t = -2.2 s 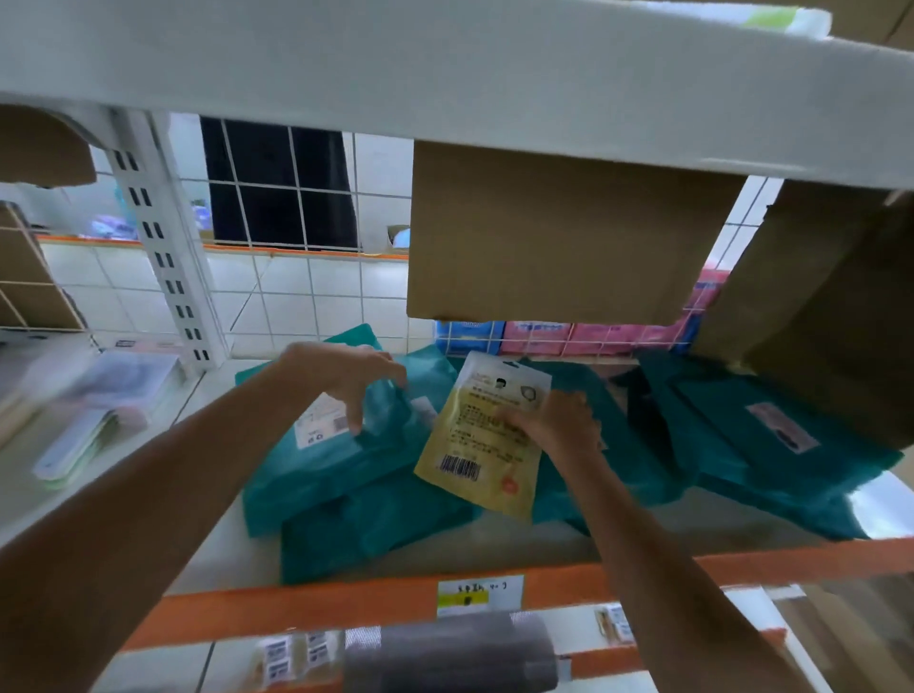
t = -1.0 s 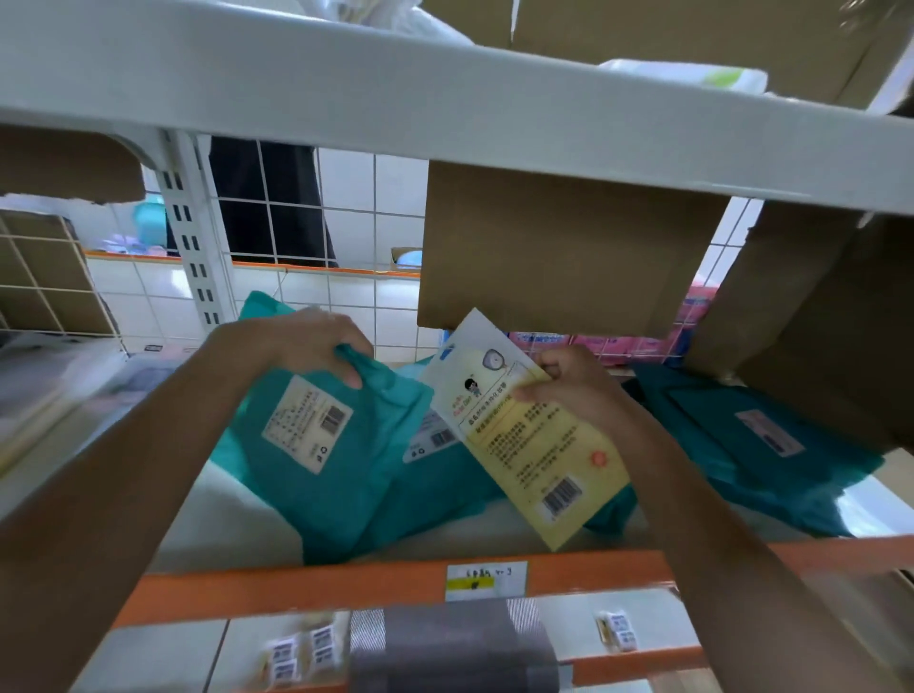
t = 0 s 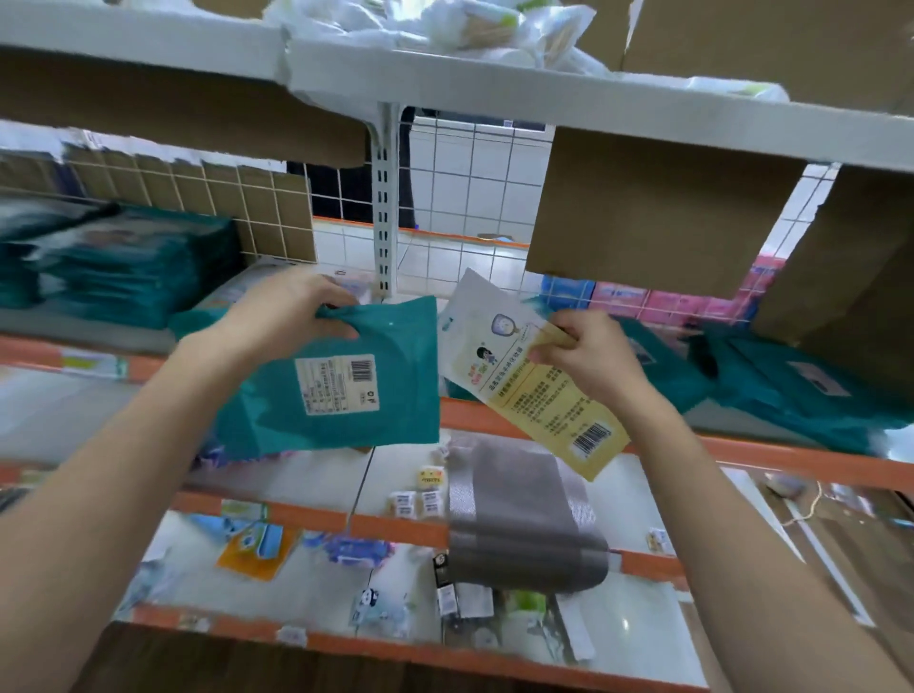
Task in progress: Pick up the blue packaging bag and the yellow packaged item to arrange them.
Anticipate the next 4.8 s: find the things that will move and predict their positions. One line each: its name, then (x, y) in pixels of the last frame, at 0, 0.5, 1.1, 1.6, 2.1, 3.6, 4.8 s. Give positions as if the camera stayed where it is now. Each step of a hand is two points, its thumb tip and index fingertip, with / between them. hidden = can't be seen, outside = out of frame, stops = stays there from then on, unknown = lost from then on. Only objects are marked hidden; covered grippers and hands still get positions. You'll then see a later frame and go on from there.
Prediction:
yellow and white packaged item: (528, 374) (308, 331) (245, 312) (255, 302) (211, 287) stops
teal cartoon bag with yellow ring: (326, 380) (86, 337) outside outside outside outside outside
left hand: (358, 322)/(359, 304) (153, 296)/(169, 284) (43, 279)/(48, 277) outside/(40, 248) (30, 245)/(43, 244) outside outside
right hand: (527, 355)/(536, 352) (318, 311)/(323, 306) (251, 283)/(269, 286) (260, 274)/(271, 276) (208, 250)/(228, 225) outside/(1, 202) outside

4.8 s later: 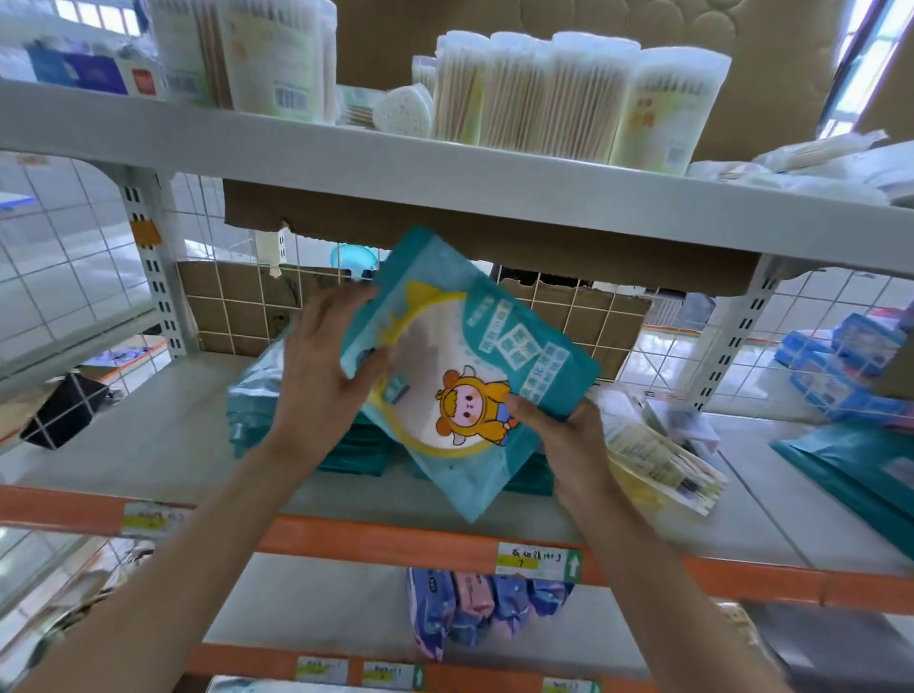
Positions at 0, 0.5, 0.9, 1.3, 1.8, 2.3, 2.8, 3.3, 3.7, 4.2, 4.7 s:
teal cartoon bag with yellow ring: (460, 374) (447, 375) (379, 377) (337, 365) (342, 370) (328, 362) stops
left hand: (393, 341)/(376, 289) (397, 411)/(384, 382) (316, 384)/(308, 356) (282, 338)/(282, 326) (327, 350)/(312, 310) (374, 392)/(384, 360) (368, 400)/(382, 355) (372, 394)/(384, 351) (449, 415)/(461, 368) (642, 440)/(618, 400) (666, 507)/(676, 456)
right hand: (505, 402)/(518, 379) (495, 415)/(498, 386) (516, 403)/(517, 392) (476, 376)/(488, 349) (464, 384)/(477, 362) (464, 385)/(478, 363) (464, 387)/(479, 363) (464, 385)/(478, 363) (516, 393)/(532, 363) (648, 429)/(656, 393) (737, 469)/(726, 424)

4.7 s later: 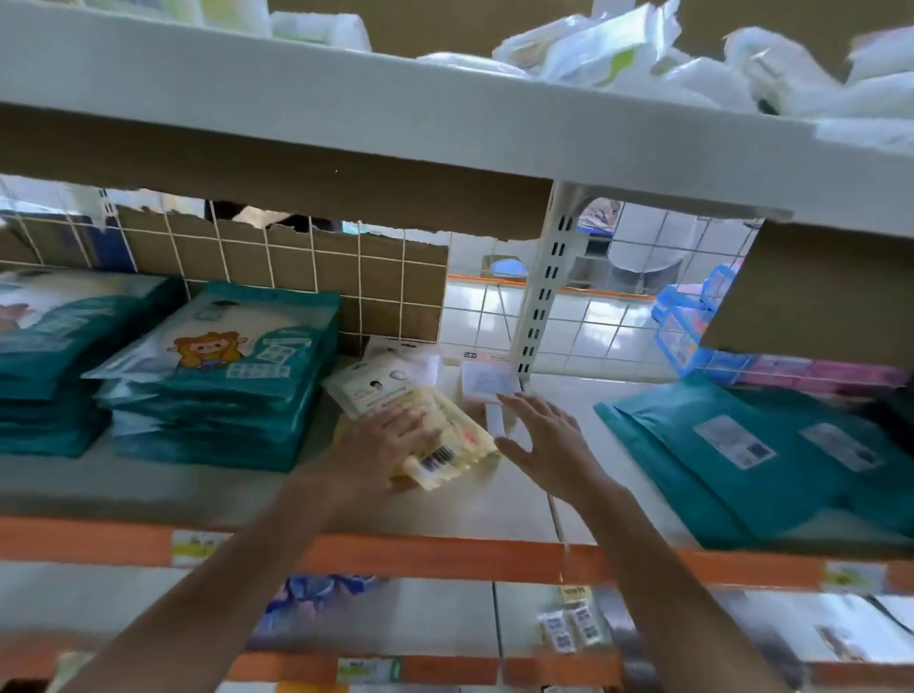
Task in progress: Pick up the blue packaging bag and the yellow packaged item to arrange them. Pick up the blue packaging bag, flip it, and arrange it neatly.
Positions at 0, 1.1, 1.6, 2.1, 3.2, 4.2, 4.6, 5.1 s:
yellow and white packaged item: (411, 421) (441, 392) (478, 341) (412, 408) (395, 390) stops
left hand: (421, 479)/(444, 423) (479, 344)/(485, 349) (427, 366)/(401, 355) (371, 380)/(370, 365) (430, 463)/(410, 446) (427, 446)/(412, 407) (478, 458)/(468, 415) (624, 493)/(622, 439)
right hand: (494, 435)/(497, 385) (484, 374)/(477, 379) (515, 380)/(518, 364) (507, 424)/(498, 417) (466, 468)/(486, 424) (470, 468)/(491, 422) (511, 455)/(533, 419) (686, 508)/(711, 457)

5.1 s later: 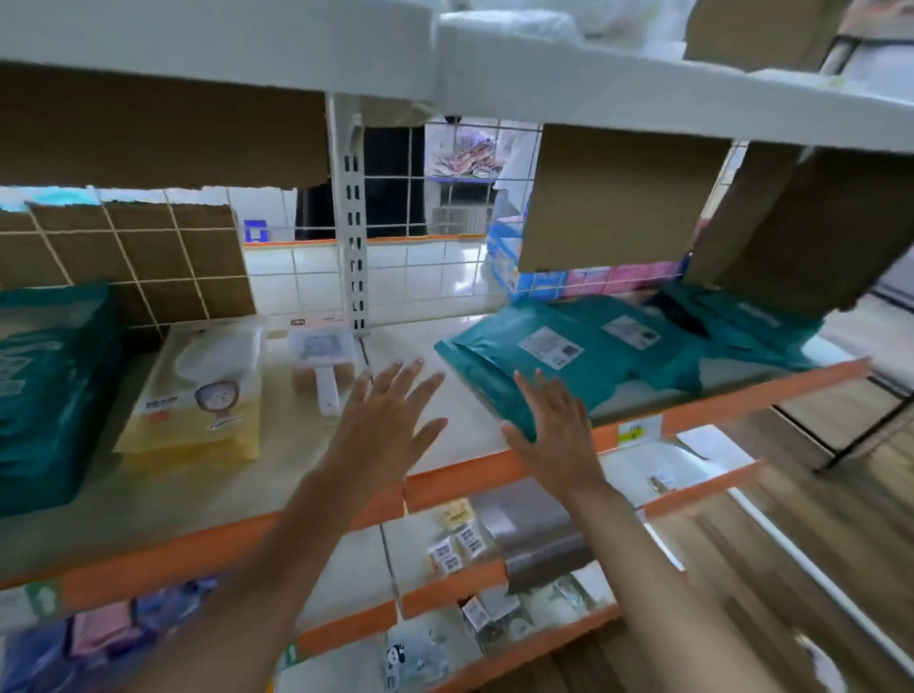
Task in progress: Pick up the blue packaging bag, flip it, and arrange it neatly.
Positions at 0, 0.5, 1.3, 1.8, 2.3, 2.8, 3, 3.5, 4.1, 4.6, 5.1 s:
teal cartoon mirror bag: (546, 353) (546, 353) (546, 353) (546, 353) (545, 363) (567, 382) (576, 386) (609, 364) (707, 435) (642, 548) (321, 635)
teal cartoon mirror bag: (634, 339) (634, 339) (634, 339) (634, 339) (633, 342) (647, 337) (654, 334) (698, 315) (820, 374) (821, 442) (557, 479)
left hand: (444, 416)/(439, 367) (633, 425)/(610, 381) (598, 338)/(578, 311) (534, 330)/(501, 331) (533, 333)/(492, 314) (542, 353)/(518, 338) (547, 354)/(531, 340) (571, 330)/(562, 319) (653, 394)/(647, 372) (573, 493)/(553, 460) (252, 532)/(244, 506)
right hand: (502, 414)/(519, 364) (682, 433)/(686, 381) (666, 342)/(671, 308) (637, 328)/(643, 310) (634, 337)/(625, 308) (642, 332)/(630, 318) (649, 325)/(641, 312) (682, 298)/(676, 283) (768, 344)/(764, 330) (713, 389)/(733, 375) (499, 390)/(507, 388)

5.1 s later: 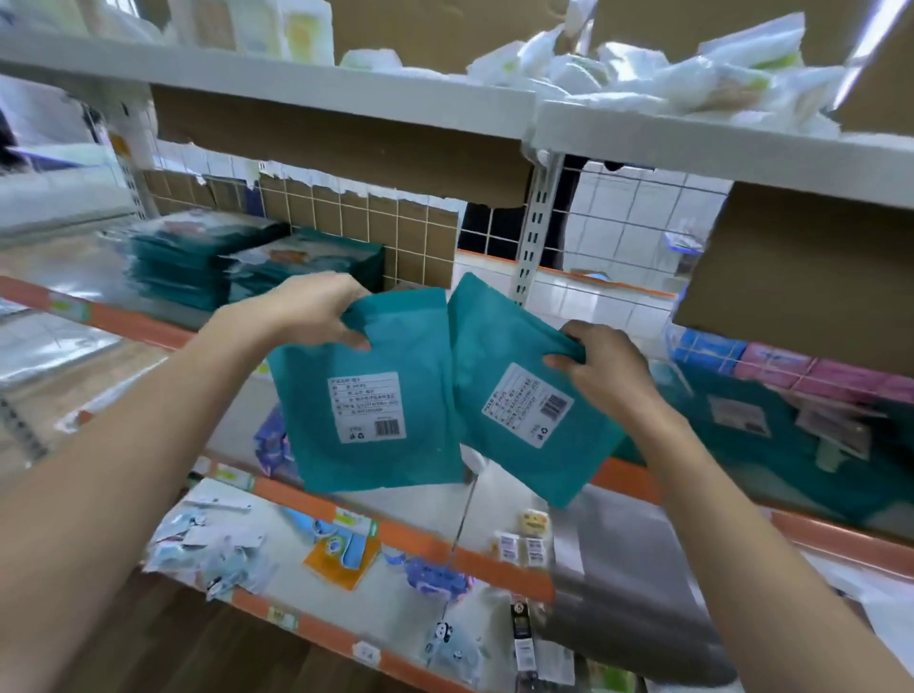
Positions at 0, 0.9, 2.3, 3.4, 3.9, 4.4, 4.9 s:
teal cartoon mirror bag: (368, 393) (134, 296) (105, 226) (127, 178) (122, 196) (157, 183) (114, 180)
teal cartoon mirror bag: (528, 390) (271, 278) (316, 277) stops
left hand: (369, 347)/(371, 331) (129, 255)/(140, 231) (133, 203)/(146, 200) (116, 168)/(116, 146) (129, 176)/(120, 160) (108, 192)/(113, 184) (123, 222)/(152, 216)
right hand: (547, 355)/(555, 356) (303, 246)/(306, 249) (142, 230)/(156, 224) (179, 193)/(241, 212) (162, 248)/(183, 240) (193, 213)/(222, 216) (118, 211)/(171, 218)

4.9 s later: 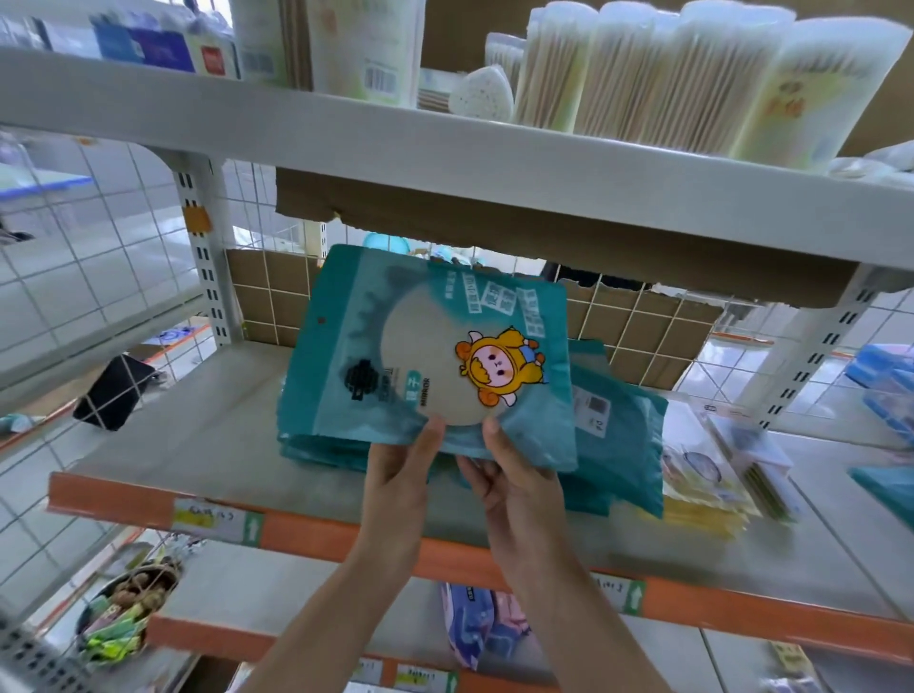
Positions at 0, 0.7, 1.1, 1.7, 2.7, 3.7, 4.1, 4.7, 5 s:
teal cartoon mirror bag: (433, 360) (420, 419) (398, 426) (393, 352) (379, 355) stops
teal cartoon mirror bag: (603, 429) (603, 429) (603, 429) (603, 429) (603, 429) (603, 429) (603, 429) (581, 416) (615, 419)
left hand: (440, 427)/(432, 389) (343, 374)/(355, 344) (306, 387)/(325, 359) (287, 460)/(262, 433) (286, 461)/(277, 458) (283, 462)/(278, 463) (294, 483)/(280, 470) (418, 528)/(387, 500) (499, 538)/(460, 485)
right hand: (482, 431)/(487, 398) (488, 450)/(499, 382) (451, 479)/(469, 417) (451, 364)/(449, 352) (447, 372)/(453, 370) (473, 349)/(488, 345) (519, 417)/(531, 384) (597, 472)/(599, 452) (714, 411)/(690, 417)

